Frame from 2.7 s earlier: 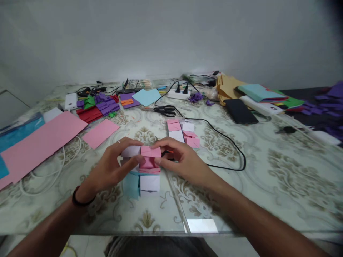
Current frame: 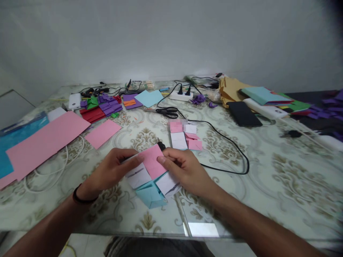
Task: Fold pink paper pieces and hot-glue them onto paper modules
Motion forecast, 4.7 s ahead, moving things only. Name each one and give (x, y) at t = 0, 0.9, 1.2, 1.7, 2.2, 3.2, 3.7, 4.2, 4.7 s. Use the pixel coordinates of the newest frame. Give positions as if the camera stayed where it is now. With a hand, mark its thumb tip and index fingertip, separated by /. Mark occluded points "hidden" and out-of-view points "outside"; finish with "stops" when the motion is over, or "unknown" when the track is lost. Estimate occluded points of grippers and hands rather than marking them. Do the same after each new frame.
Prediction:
pink, white and blue paper module: (153, 180) (152, 191) (151, 184) (149, 171) (151, 186) (124, 164) stops
small pink paper sheet: (103, 133) (103, 133) (103, 133) (103, 133) (103, 133) (97, 134) (108, 113) hidden hidden
left hand: (144, 157)/(136, 171) (147, 162)/(134, 177) (148, 164)/(138, 173) (144, 160)/(135, 167) (144, 171)/(142, 169) (104, 134)/(94, 122) (108, 106)/(105, 103) (134, 0)/(119, 10) (134, 31)/(132, 41)
right hand: (157, 157)/(172, 169) (153, 163)/(171, 172) (151, 167)/(167, 172) (152, 162)/(160, 168) (151, 164)/(154, 163) (148, 174)/(140, 163) (153, 156)/(135, 142) (160, 81)/(130, 67) (178, 72)/(169, 72)

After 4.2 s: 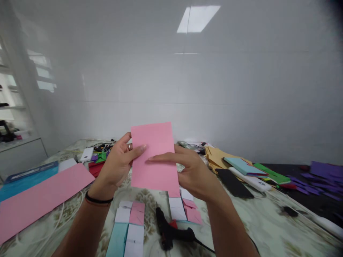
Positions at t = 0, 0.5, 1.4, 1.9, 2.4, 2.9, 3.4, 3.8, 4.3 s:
small pink paper sheet: (154, 156) (156, 153) (178, 159) (175, 157) (169, 153) (168, 157) (169, 158) (170, 152) (168, 168)
left hand: (152, 146)/(144, 136) (150, 151)/(148, 148) (145, 202)/(151, 156) (154, 171)/(158, 147) (157, 166)/(155, 139) (157, 163)/(159, 151) (162, 162)/(164, 148) (159, 156)/(159, 143) (164, 163)/(163, 170)
right hand: (160, 167)/(147, 162) (168, 169)/(164, 169) (189, 167)/(182, 165) (185, 176)/(176, 159) (179, 154)/(177, 168) (173, 152)/(178, 166) (170, 153)/(173, 155) (172, 149)/(171, 156) (168, 153)/(165, 159)

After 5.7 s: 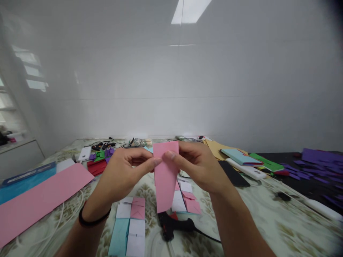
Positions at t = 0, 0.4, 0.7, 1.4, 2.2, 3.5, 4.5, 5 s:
small pink paper sheet: (166, 173) (164, 172) (165, 177) (160, 168) (158, 156) (149, 138) (159, 158) (159, 167)
left hand: (161, 159)/(158, 170) (160, 157)/(158, 166) (160, 156)/(159, 166) (153, 148)/(155, 155) (155, 152)/(150, 150) (156, 151)/(152, 142) (151, 153)/(151, 152) (156, 157)/(157, 162)
right hand: (164, 151)/(164, 163) (170, 143)/(174, 159) (172, 141)/(172, 154) (160, 153)/(167, 163) (158, 154)/(169, 166) (157, 152)/(171, 166) (169, 149)/(170, 153) (162, 158)/(161, 162)

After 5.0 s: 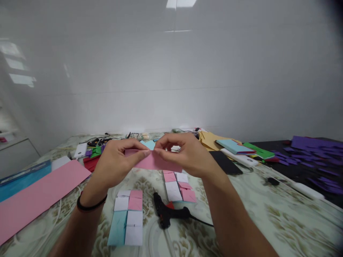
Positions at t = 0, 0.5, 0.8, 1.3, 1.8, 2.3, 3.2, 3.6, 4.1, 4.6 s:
small pink paper sheet: (153, 160) (138, 149) (150, 156) (147, 156) (150, 153) (150, 156) (153, 147) (152, 158) (147, 156) (145, 150)
left hand: (150, 150)/(150, 155) (129, 141)/(127, 144) (146, 149)/(146, 154) (143, 147)/(142, 152) (146, 147)/(147, 151) (147, 153)/(145, 156) (150, 147)/(148, 156) (147, 144)/(147, 148) (140, 140)/(139, 146) (133, 136)/(133, 140)
right hand: (155, 150)/(155, 154) (176, 134)/(178, 137) (158, 149)/(156, 151) (163, 151)/(164, 154) (158, 148)/(158, 150) (160, 153)/(158, 155) (157, 138)/(159, 141) (153, 149)/(155, 151) (156, 149)/(157, 152) (153, 141)/(153, 140)

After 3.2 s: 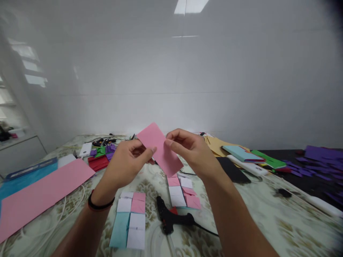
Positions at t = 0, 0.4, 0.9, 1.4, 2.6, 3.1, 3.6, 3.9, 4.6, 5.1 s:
small pink paper sheet: (160, 149) (159, 160) (155, 158) (152, 152) (151, 162) (154, 160) (140, 140) (139, 150) (152, 135) (152, 137)
left hand: (157, 149)/(155, 159) (155, 147)/(154, 151) (148, 142)/(146, 148) (141, 138)/(140, 142) (138, 152)/(139, 151) (150, 155)/(149, 161) (128, 133)/(129, 138) (145, 139)/(147, 145) (160, 156)/(154, 127) (149, 147)/(155, 137)
right hand: (165, 141)/(167, 144) (160, 151)/(162, 154) (163, 152)/(164, 155) (161, 144)/(160, 142) (161, 160)/(162, 163) (168, 158)/(169, 161) (174, 140)/(174, 142) (154, 158)/(153, 146) (155, 156)/(158, 137) (159, 154)/(156, 137)

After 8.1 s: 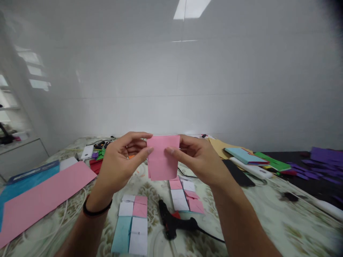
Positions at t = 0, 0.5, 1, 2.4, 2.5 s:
small pink paper sheet: (163, 157) (164, 160) (164, 159) (170, 162) (171, 161)
left hand: (152, 148)/(153, 136) (153, 148)/(153, 144) (154, 148)/(152, 141) (159, 153)/(158, 142) (161, 155)/(160, 142)
right hand: (164, 147)/(159, 147) (164, 149)/(162, 153) (165, 145)/(164, 147) (172, 137)/(172, 144) (172, 136)/(172, 143)

